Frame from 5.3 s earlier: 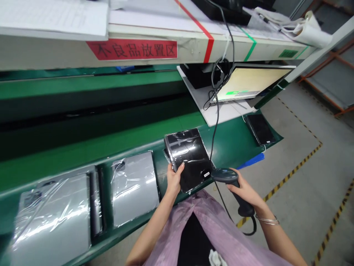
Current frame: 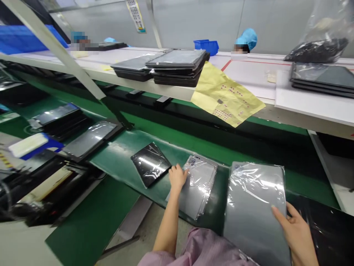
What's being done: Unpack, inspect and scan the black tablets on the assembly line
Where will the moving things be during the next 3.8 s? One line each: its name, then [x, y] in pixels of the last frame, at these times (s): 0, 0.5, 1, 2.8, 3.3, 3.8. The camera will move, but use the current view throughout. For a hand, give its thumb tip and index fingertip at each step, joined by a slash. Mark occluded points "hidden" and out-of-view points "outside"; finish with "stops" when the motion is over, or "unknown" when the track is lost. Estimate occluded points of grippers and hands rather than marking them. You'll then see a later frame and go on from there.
gray-backed tablet in clear film: [195, 186] [198, 185] [203, 183] [311, 243] [290, 234] [271, 225]
left hand: [188, 168]/[183, 165] [186, 181]/[181, 179] [193, 178]/[192, 177] [198, 227]/[194, 233] unknown

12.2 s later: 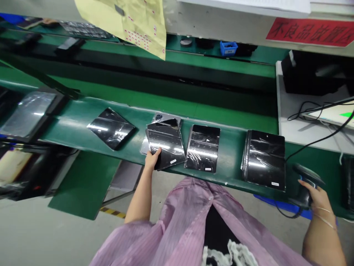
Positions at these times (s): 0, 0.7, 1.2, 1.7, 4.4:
black handheld barcode scanner: hidden [217, 185] [216, 184] [213, 188] [289, 182]
gray-backed tablet in clear film: [166, 144] [165, 142] [180, 142] [199, 146] [210, 150]
gray-backed tablet in clear film: [147, 140] [147, 140] [147, 140] [147, 140] [175, 141]
left hand: [161, 148]/[155, 151] [163, 146]/[161, 146] [176, 144]/[175, 144] [194, 148]/[191, 147] [177, 142]/[174, 140]

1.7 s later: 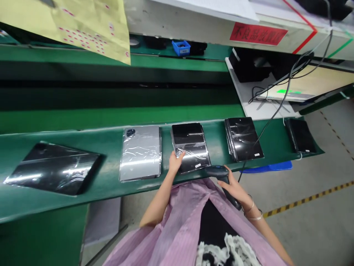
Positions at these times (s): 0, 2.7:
black handheld barcode scanner: [220, 178] [269, 147]
gray-backed tablet in clear film: [191, 147] [202, 147]
gray-backed tablet in clear film: [141, 152] [174, 149]
left hand: [185, 151]/[181, 152] [167, 151]/[161, 151]
right hand: [220, 180]/[224, 165] [239, 147]/[237, 143]

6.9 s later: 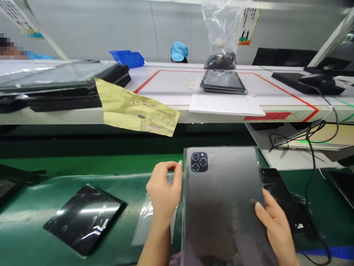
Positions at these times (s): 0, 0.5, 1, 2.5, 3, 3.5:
gray-backed tablet in clear film: [224, 207] [220, 200] hidden hidden hidden hidden
gray-backed tablet in clear film: [146, 220] [161, 208] [164, 219] hidden hidden [237, 215]
left hand: [176, 170]/[175, 173] [155, 210]/[142, 217] [156, 206]/[158, 205] unknown
right hand: [256, 204]/[252, 186] [228, 193]/[228, 189] unknown

